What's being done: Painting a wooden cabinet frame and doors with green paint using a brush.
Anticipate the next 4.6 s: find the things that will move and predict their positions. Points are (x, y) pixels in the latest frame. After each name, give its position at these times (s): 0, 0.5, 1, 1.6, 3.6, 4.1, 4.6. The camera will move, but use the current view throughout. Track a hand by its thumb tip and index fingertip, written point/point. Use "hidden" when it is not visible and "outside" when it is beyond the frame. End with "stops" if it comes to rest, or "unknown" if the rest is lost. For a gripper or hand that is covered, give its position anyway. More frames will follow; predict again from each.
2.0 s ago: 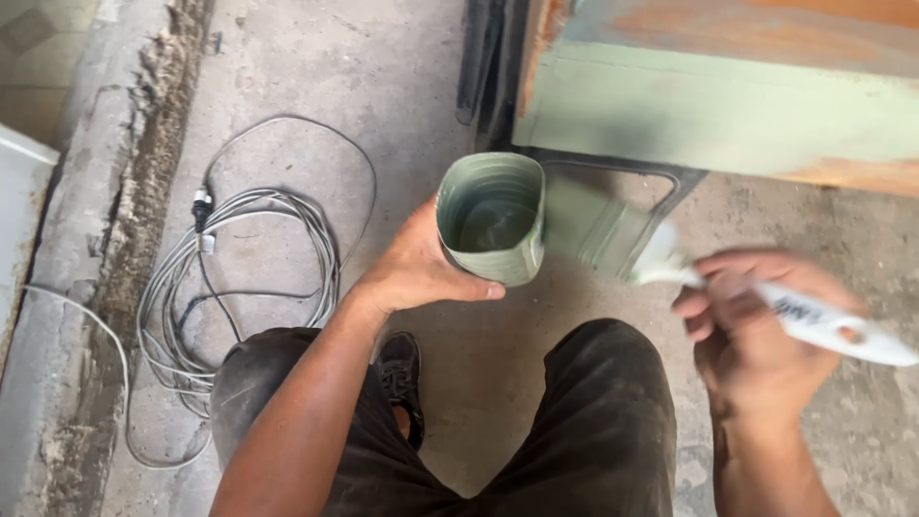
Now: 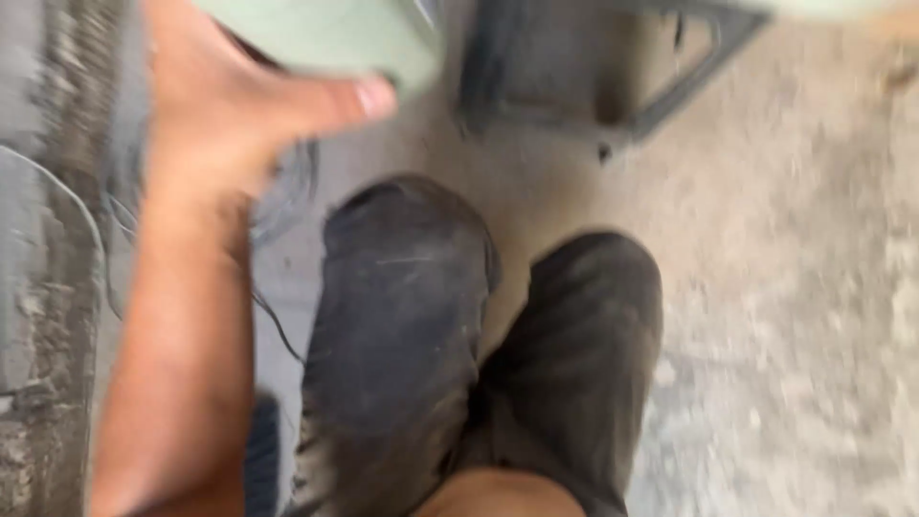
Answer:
cut plastic bottle paint cup: hidden (343, 36) outside outside outside outside outside
white-handled paintbrush: hidden hidden outside (661, 184) outside hidden outside

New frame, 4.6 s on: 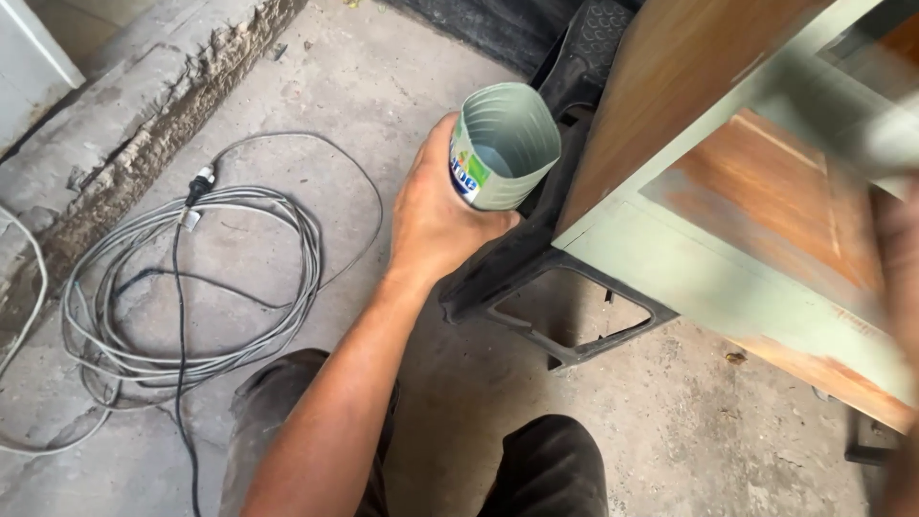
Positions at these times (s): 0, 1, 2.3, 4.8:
cut plastic bottle paint cup: (503, 145) (506, 145) (504, 164) (485, 193)
white-handled paintbrush: (846, 157) (800, 246) outside (714, 410)
left hand: (514, 219)/(464, 115) (518, 218)/(470, 110) (525, 237)/(505, 175) (506, 249)/(476, 203)

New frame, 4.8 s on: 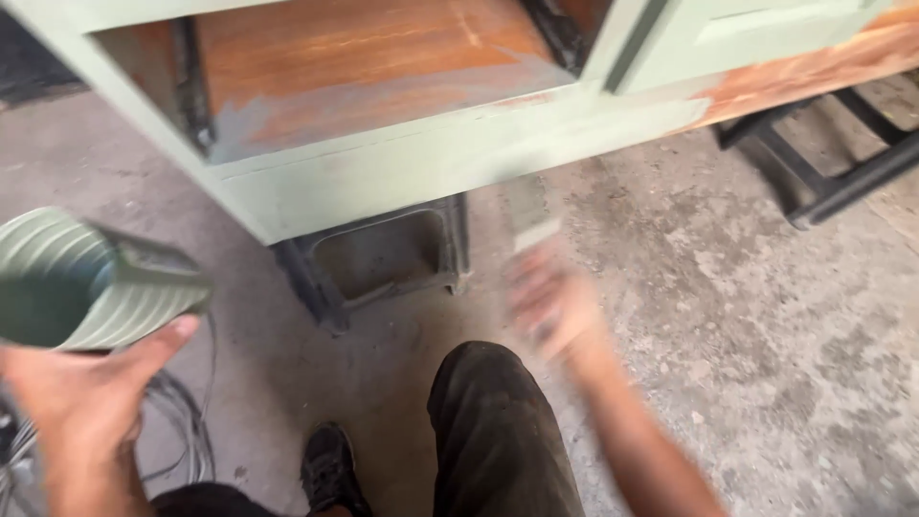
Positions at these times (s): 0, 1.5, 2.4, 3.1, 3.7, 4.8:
cut plastic bottle paint cup: (89, 283) (70, 305) (104, 272) (166, 323) (312, 308) (377, 271)
white-handled paintbrush: (536, 237) hidden (496, 198) (659, 158) (603, 186) (548, 172)
left hand: (184, 302)/(100, 296) (177, 326)/(85, 296) (210, 307)/(108, 268) (266, 364)/(203, 316) (369, 350)/(281, 266) (413, 329)/(344, 233)

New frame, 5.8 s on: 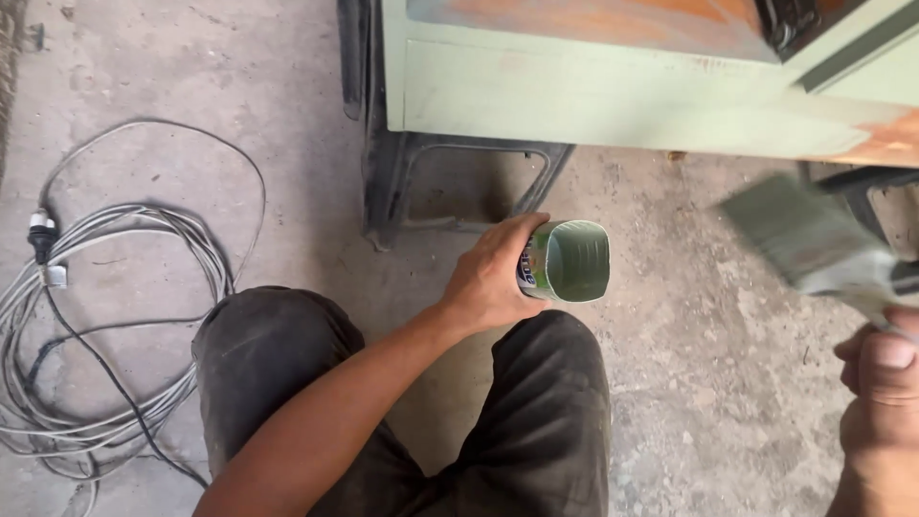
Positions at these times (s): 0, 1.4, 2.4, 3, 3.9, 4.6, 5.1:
cut plastic bottle paint cup: (564, 260) (577, 266) (528, 251) (529, 259) (534, 262) (549, 262) (549, 264)
white-handled paintbrush: (854, 273) (726, 277) (720, 175) (768, 184) (830, 140) (902, 33) (848, 42)
left hand: (546, 302)/(546, 219) (557, 309)/(558, 231) (523, 296)/(512, 219) (524, 303)/(516, 222) (531, 310)/(522, 228) (537, 310)/(530, 224) (537, 311)/(529, 223)
right hand: (874, 331)/(844, 336) (728, 290)/(720, 278) (745, 204)/(741, 203) (754, 202)/(749, 203) (884, 136)/(857, 164) outside/(914, 17) (856, 14)/(834, 41)

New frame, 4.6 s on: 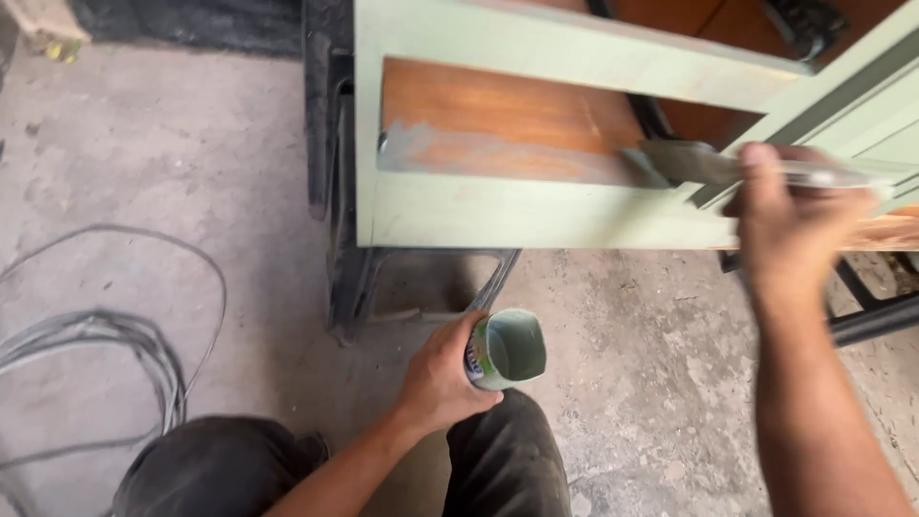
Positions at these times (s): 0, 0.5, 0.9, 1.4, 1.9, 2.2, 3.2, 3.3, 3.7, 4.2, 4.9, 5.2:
cut plastic bottle paint cup: (505, 349) (506, 352) (507, 351) (506, 349) (505, 357) (505, 355) (502, 368) (501, 371) (495, 377) (495, 376) stops
white-handled paintbrush: (740, 171) (705, 176) (697, 170) (653, 194) (675, 188) (611, 197) (527, 168) (554, 174) (532, 163) (472, 159) (471, 162) (546, 153)
left hand: (498, 396)/(486, 315) (498, 398)/(485, 314) (501, 400)/(487, 316) (501, 404)/(486, 317) (498, 408)/(488, 320) (501, 408)/(490, 320) (498, 430)/(485, 329) (495, 431)/(482, 328) (487, 436)/(480, 336) (488, 436)/(479, 337) stops
right hand: (750, 147)/(744, 160) (705, 158)/(696, 174) (700, 154)/(691, 176) (662, 186)/(654, 198) (686, 169)/(672, 184) (622, 188)/(617, 200) (528, 152)/(526, 172) (551, 153)/(546, 168) (531, 146)/(523, 160) (471, 151)/(467, 156) (488, 163)/(480, 172) (562, 147)/(549, 155)

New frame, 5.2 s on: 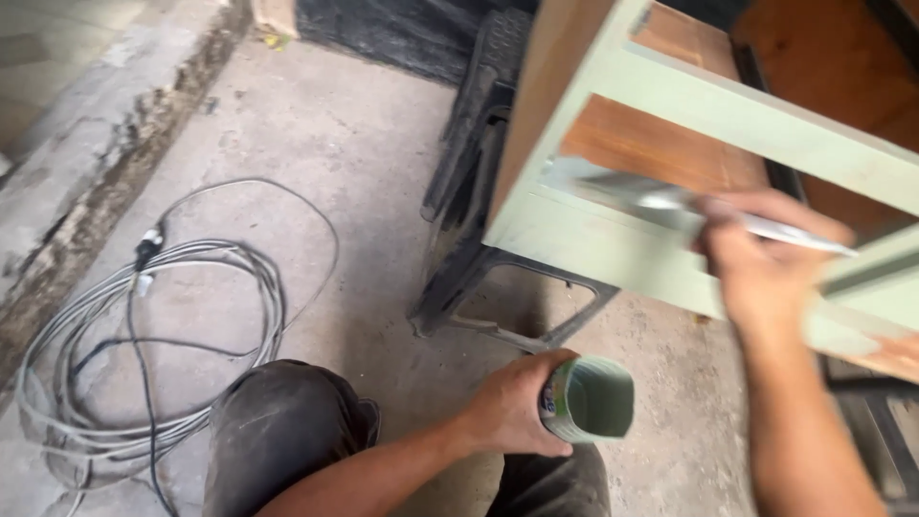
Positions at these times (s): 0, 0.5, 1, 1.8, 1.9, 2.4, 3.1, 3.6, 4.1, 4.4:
cut plastic bottle paint cup: (587, 399) (591, 403) (585, 401) (610, 412) (610, 414) (597, 405) (598, 468) (605, 485) (564, 465) (601, 455)
white-handled paintbrush: (696, 205) (749, 225) (839, 252) (662, 190) (717, 214) (851, 298) (664, 298) (577, 310) (847, 420) (704, 332)
left hand: (568, 451)/(580, 357) (569, 455)/(584, 362) (564, 453)/(577, 358) (590, 463)/(609, 376) (588, 463)/(608, 374) (579, 459)/(597, 369) (567, 511)/(610, 429) outside/(617, 435) outside/(584, 413) outside/(630, 417)
right hand: (714, 203)/(698, 208) (765, 218)/(759, 215) (860, 254)/(853, 250) (694, 199)/(682, 188) (745, 219)/(730, 206) (883, 311)/(870, 314) (668, 336)/(659, 322) (587, 348)/(582, 337) (811, 431)/(809, 424) (704, 380)/(695, 361)

